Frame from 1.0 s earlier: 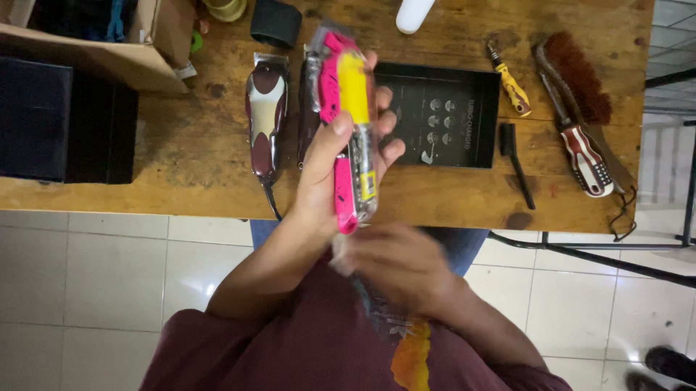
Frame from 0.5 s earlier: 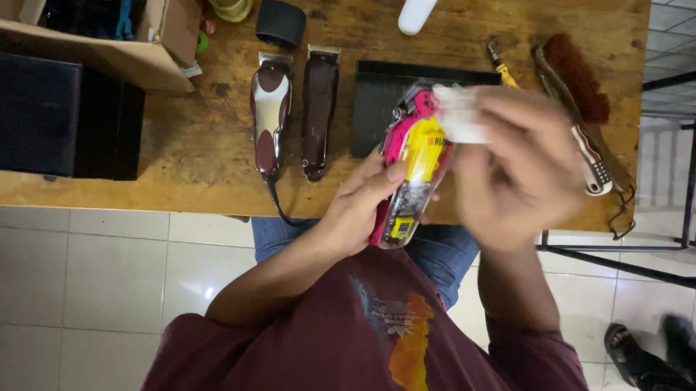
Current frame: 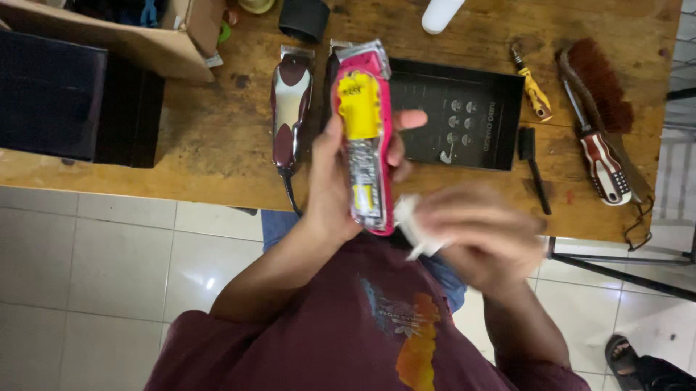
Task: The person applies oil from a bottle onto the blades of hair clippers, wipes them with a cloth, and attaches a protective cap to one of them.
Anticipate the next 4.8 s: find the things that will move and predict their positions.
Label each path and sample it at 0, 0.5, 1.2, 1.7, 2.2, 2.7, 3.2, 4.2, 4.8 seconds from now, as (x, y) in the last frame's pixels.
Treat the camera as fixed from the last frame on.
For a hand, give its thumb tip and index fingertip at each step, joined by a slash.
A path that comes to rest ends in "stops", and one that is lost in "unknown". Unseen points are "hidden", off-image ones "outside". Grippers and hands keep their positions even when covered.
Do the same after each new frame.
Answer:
pink and yellow hair clipper: (364, 136) (289, 128) (230, 129) (301, 119) (422, 136) (483, 134) (539, 132) (548, 139) (519, 176)
white wiping cloth: (418, 226) (380, 216) (581, 143) (594, 189) stops
black rubber grip sleeve: (303, 17) (303, 17) (303, 17) (303, 17) (303, 17) (340, 12) (378, 81) (441, 186) (442, 190)
left hand: (331, 117)/(386, 110) (262, 123)/(306, 107) (190, 124)/(232, 95) (263, 113)/(305, 78) (343, 93)/(337, 47) (342, 27)/outside (386, 92)/(395, 31) (462, 223)/(448, 140) (465, 214)/(453, 153)
right hand: (416, 233)/(422, 225) (384, 225)/(384, 214) (602, 148)/(599, 122) (355, 196)/(347, 143) (404, 195)/(408, 145) (445, 193)/(462, 140) (492, 183)/(515, 126) (510, 175)/(553, 124) (545, 186)/(539, 147)

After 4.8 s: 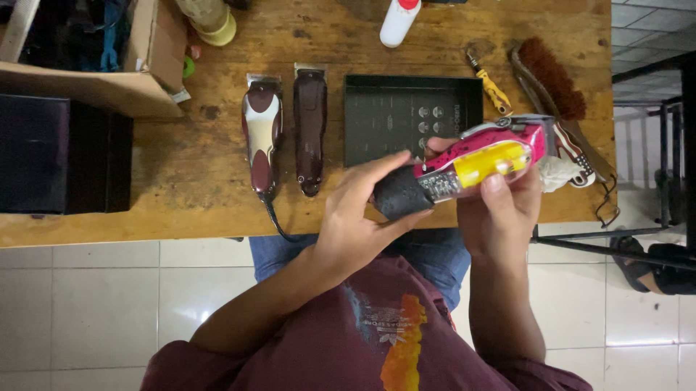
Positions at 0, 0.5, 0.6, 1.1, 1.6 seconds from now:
pink and yellow hair clipper: (470, 171) (447, 172) (438, 173) (432, 175) (450, 176)
black rubber grip sleeve: (401, 193) (406, 185) (407, 186) (400, 187) (419, 196)
left hand: (428, 213)/(406, 157) (426, 213)/(403, 154) (426, 212)/(406, 154) (408, 220)/(389, 124) (421, 221)/(385, 140)
right hand: (492, 177)/(483, 140) (466, 187)/(456, 149) (462, 183)/(454, 152) (455, 185)/(451, 157) (389, 219)/(396, 167)

